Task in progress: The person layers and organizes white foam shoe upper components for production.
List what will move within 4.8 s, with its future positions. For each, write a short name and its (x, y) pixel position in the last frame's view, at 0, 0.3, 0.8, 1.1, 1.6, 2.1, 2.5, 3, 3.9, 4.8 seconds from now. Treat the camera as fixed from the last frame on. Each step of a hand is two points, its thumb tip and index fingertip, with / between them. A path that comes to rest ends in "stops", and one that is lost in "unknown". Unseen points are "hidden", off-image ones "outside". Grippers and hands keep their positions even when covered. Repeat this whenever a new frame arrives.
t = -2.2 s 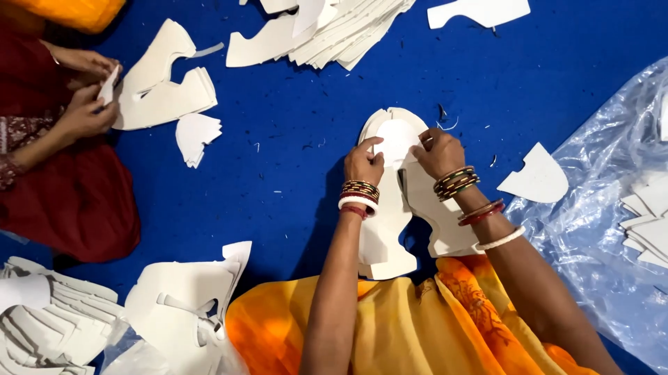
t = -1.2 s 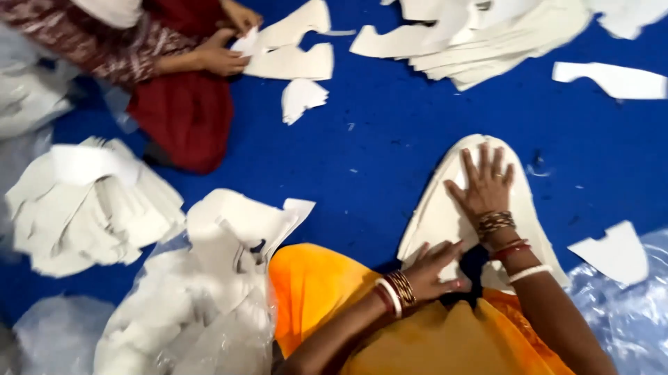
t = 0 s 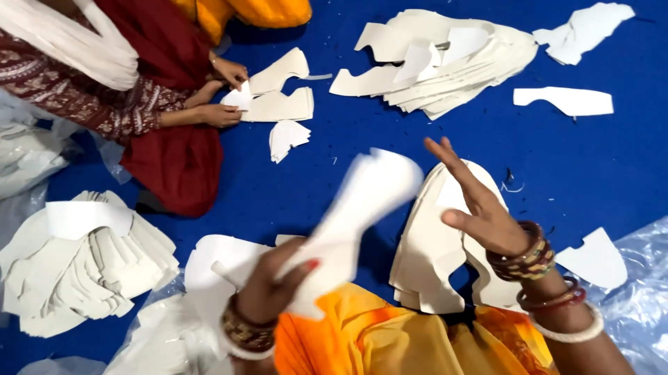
small white foam toe cap: (596, 261) (596, 261) (596, 261) (596, 261) (608, 253) (541, 210) (472, 173) (469, 183) stops
U-shaped white foam shoe upper: (347, 224) (464, 224) (459, 229) (460, 243) stops
left hand: (307, 264)/(311, 245) (422, 249)/(428, 206) (437, 230)/(422, 203) (435, 232)/(429, 209) (446, 240)/(442, 206) (450, 216)/(458, 204) (445, 199)/(449, 189) (443, 202)/(437, 196) (442, 204)/(437, 197) (444, 205)/(453, 183)
right hand: (438, 211)/(438, 151) (514, 195)/(506, 174) (471, 189)/(480, 174) (456, 201)/(455, 175) (578, 251)/(612, 235) (574, 245)/(544, 228) (493, 205)/(490, 184) (479, 204)/(483, 199) (477, 208)/(484, 201) (474, 212)/(484, 206)

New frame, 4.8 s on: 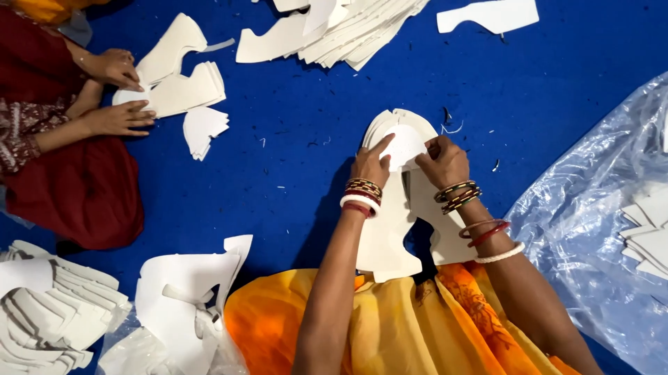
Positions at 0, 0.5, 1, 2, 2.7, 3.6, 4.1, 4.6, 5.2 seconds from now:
small white foam toe cap: (403, 147) (384, 161) (384, 161) (384, 161) (384, 161) hidden hidden hidden hidden
U-shaped white foam shoe upper: hidden hidden hidden (259, 244) (438, 215) (357, 182) (414, 180) (411, 176) (414, 184)
left hand: (388, 158)/(391, 131) (395, 167)/(385, 139) (256, 245)/(229, 232) (277, 265)/(255, 240) (440, 368)/(470, 349) (402, 216)/(395, 182) (384, 216)/(372, 147) (380, 169)/(363, 144) (399, 169)/(404, 137)
right hand: (419, 157)/(428, 148) (393, 157)/(388, 127) (383, 165)/(383, 129) (386, 197)/(381, 183) (418, 198)/(360, 202) (404, 230)/(390, 225) (439, 188)/(429, 169) (423, 163)/(435, 152) (419, 158)/(445, 141)

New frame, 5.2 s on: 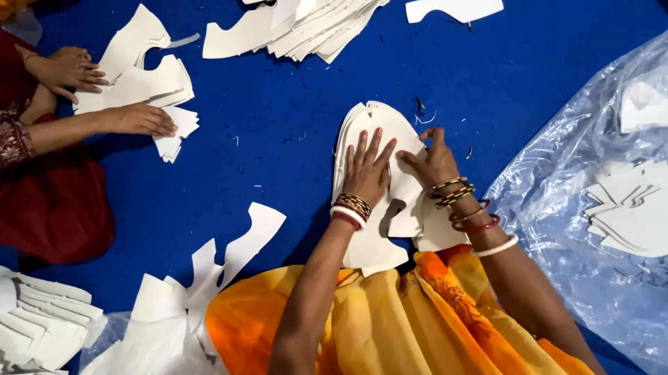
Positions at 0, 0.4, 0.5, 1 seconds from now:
U-shaped white foam shoe upper: (397, 182) (413, 187) stops
left hand: (380, 168)/(384, 136) (414, 184)/(403, 141) stops
right hand: (400, 156)/(424, 138) (433, 207)/(454, 175) (464, 205)/(487, 183) (625, 213)/outside

